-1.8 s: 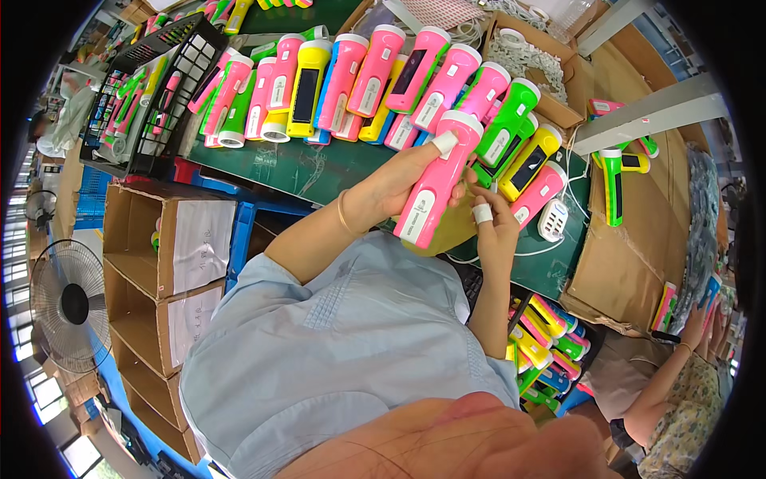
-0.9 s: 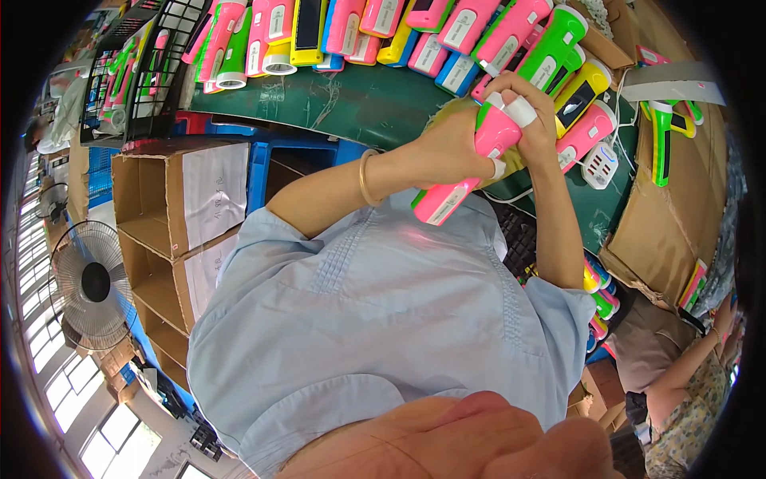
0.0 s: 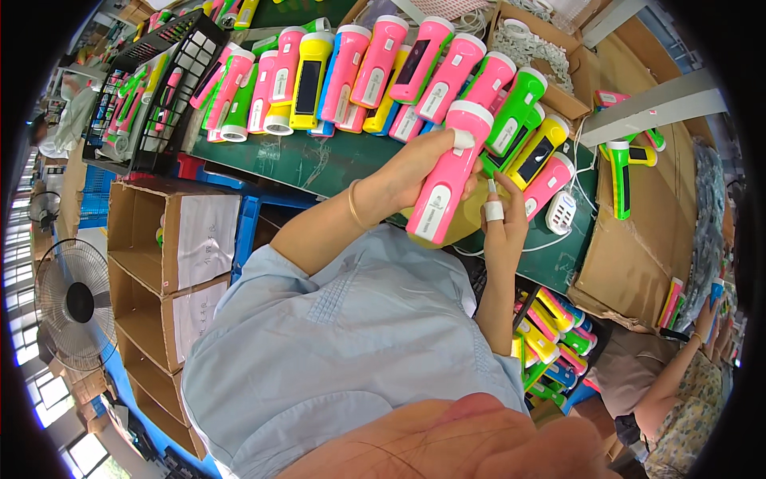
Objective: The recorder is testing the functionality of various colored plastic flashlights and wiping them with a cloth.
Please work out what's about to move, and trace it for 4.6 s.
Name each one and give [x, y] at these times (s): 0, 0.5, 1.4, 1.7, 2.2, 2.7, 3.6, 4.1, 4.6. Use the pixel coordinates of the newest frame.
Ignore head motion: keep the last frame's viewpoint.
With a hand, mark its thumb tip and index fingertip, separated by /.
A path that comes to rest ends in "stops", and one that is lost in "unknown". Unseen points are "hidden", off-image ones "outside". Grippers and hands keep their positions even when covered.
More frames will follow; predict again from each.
pink and green flashlight: [450, 172] [450, 79] [458, 116] [435, 126] [449, 193] [451, 168] [460, 157] [481, 151] [664, 237]
white charging cable: [492, 188] [524, 159] [466, 172] [528, 219] [536, 237] [479, 192] [477, 186] [470, 250] [586, 209]
left hand: [469, 140]/[480, 149] [479, 40]/[424, 12] [438, 50]/[487, 72] [408, 61]/[465, 86] [442, 220]/[449, 151] [464, 200]/[445, 112] [467, 120]/[472, 109] [475, 84]/[492, 108] outside
right hand: [491, 196]/[494, 179] [528, 161]/[525, 149] [451, 203]/[454, 177] [426, 232]/[444, 201] [482, 193]/[476, 181] [479, 201]/[478, 204] [490, 183]/[484, 159] [492, 148]/[465, 148] [602, 219]/[605, 204]

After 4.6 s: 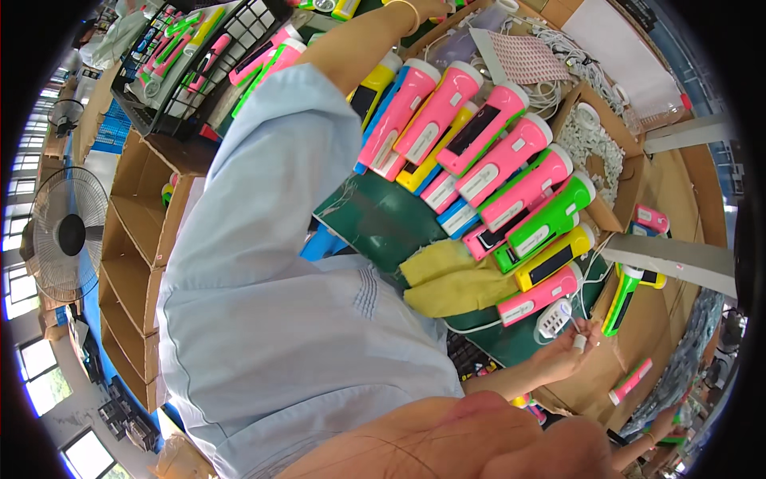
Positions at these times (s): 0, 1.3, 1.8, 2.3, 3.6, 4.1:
pink and yellow flashlight: hidden [499, 246] [506, 213] [501, 207] [498, 224] [470, 254]
white charging cable: [574, 327] [511, 298] [519, 297] [523, 289] [467, 290] [488, 341]
left hand: [453, 20]/[447, 19] [530, 230]/[532, 237] [548, 204]/[551, 200] [526, 209]/[524, 164] [507, 186]/[533, 202] [443, 254]/[494, 230]
right hand: [585, 342]/[593, 330] [494, 299]/[495, 286] [519, 301]/[519, 283] [521, 294]/[524, 279] [446, 295]/[461, 281] [433, 271]/[479, 257]

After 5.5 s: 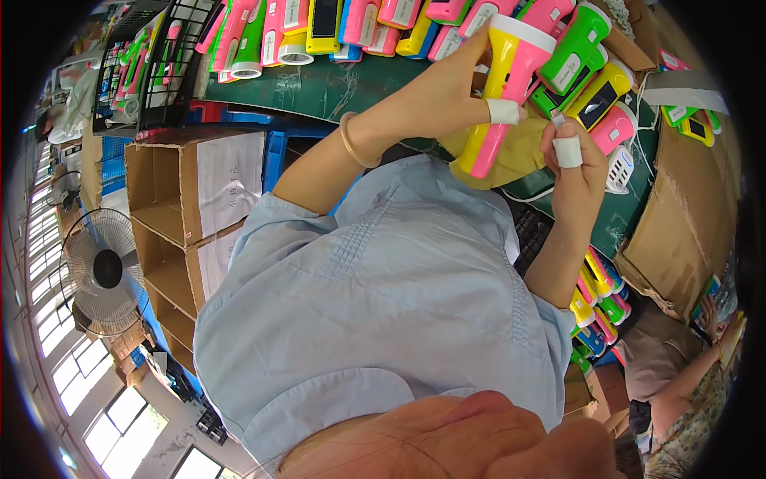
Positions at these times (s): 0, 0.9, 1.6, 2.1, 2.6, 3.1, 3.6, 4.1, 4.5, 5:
pink and yellow flashlight: [503, 98] [514, 91] [516, 90] [508, 92] [509, 75] [505, 84] hidden hidden hidden hidden
yellow flashlight with green back: hidden hidden hidden hidden hidden hidden hidden hidden [615, 189] [507, 77]
white charging cable: [558, 121] [535, 102] [534, 98] [534, 99] [544, 127] [518, 199] [633, 202] [573, 116] [566, 128] [558, 142]
left hand: [524, 110]/[521, 53] [528, 119]/[516, 53] [520, 117]/[511, 58] [523, 121]/[513, 58] [508, 47]/[525, 43] [458, 5]/[526, 47] outside unknown
right hand: [556, 127]/[540, 128] [536, 93]/[540, 103] [535, 92]/[540, 103] [536, 101]/[535, 102] [562, 127]/[559, 96] [502, 105]/[498, 89] [669, 206]/[674, 194] [583, 118]/[576, 106] [568, 117]/[600, 105] [541, 150]/[541, 132]

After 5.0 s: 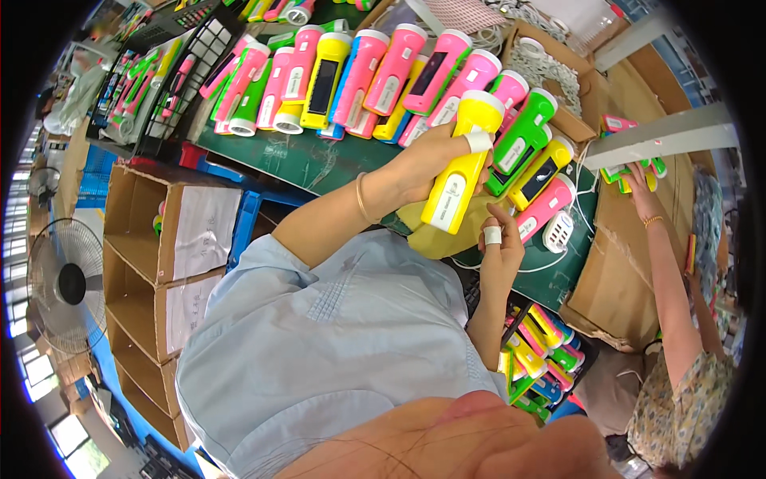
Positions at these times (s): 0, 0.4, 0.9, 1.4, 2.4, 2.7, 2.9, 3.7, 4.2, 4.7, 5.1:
yellow flashlight with green back: [462, 163] [475, 153] [461, 108] [448, 141] [445, 160] [447, 162] [445, 165] hidden hidden hidden hidden
pink and blue flashlight: hidden hidden hidden hidden hidden hidden hidden hidden hidden [448, 73] [559, 109]
white charging cable: [503, 216] [502, 219] [508, 176] [449, 200] [489, 189] [470, 162] [461, 172] [518, 236] [499, 210] [474, 166] [471, 275]
left hand: [487, 141]/[488, 144] [496, 133]/[499, 133] [481, 67]/[488, 66] [422, 76]/[481, 96] [464, 171]/[459, 131] [463, 189]/[455, 117] [459, 187]/[451, 133] [244, 4]/outside outside [424, 36]/[472, 37] [532, 103]/[576, 62]
right hand: [488, 223]/[488, 208] [501, 223]/[498, 208] [506, 180]/[509, 170] [438, 228]/[437, 209] [489, 197]/[480, 200] [474, 170]/[477, 179] [464, 176]/[474, 189] [535, 211]/[552, 189] [508, 214]/[496, 194] [478, 158]/[462, 130] [497, 138]/[501, 117]

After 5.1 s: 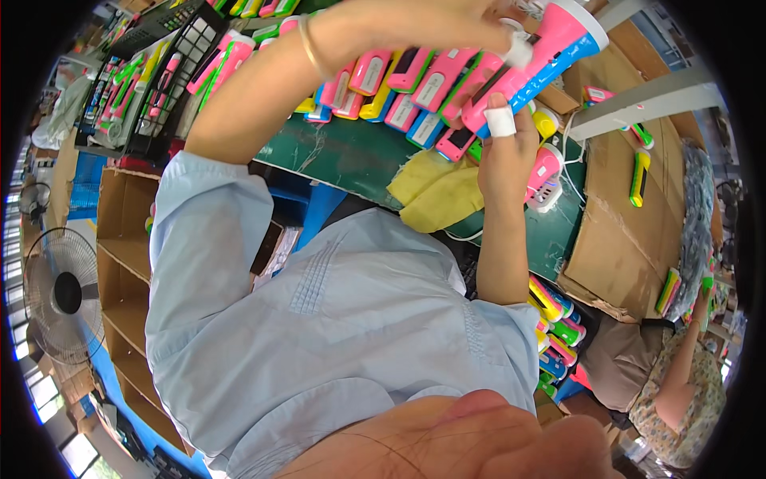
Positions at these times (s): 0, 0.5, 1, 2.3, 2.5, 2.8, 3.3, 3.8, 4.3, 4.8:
pink and blue flashlight: [533, 67] hidden outside hidden [100, 101] hidden hidden hidden hidden hidden
green flashlight with yellow back: hidden hidden hidden hidden hidden hidden hidden hidden [459, 150] [431, 152]
white charging cable: [464, 237] [484, 131] [455, 146] [442, 161] [448, 167] [448, 169] [449, 172] [443, 187] [455, 190] [468, 195]
right hand: [476, 100]/[479, 83] [489, 128]/[490, 103] [464, 142]/[457, 121] [448, 160]/[439, 148] [455, 162]/[447, 148] [440, 155]/[429, 146] [451, 174]/[443, 161] [446, 186]/[438, 175] [462, 138]/[447, 125] [450, 192]/[462, 168]

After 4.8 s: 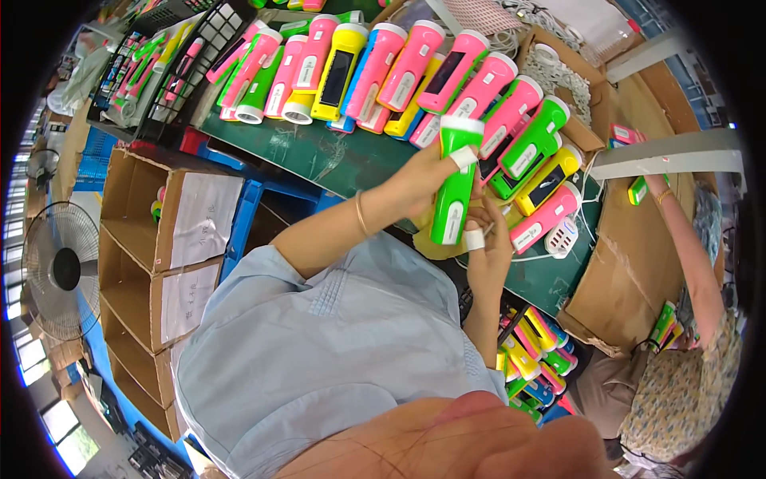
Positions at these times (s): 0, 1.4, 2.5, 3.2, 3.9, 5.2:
green flashlight with yellow back: [455, 181] [469, 141] [474, 197] [462, 186] [460, 201] [483, 209]
white charging cable: [485, 228] [481, 161] [468, 266] [484, 189] [544, 195] [547, 185]
left hand: [471, 154]/[476, 157] [508, 115]/[509, 116] [465, 233]/[474, 165] [470, 212]/[472, 156] [474, 215]/[485, 189] [474, 237]/[493, 180]
right hand: [468, 223]/[482, 199] [496, 177]/[494, 170] [486, 218]/[479, 210] [486, 203]/[486, 207] [549, 208]/[545, 181] [470, 233]/[508, 176]

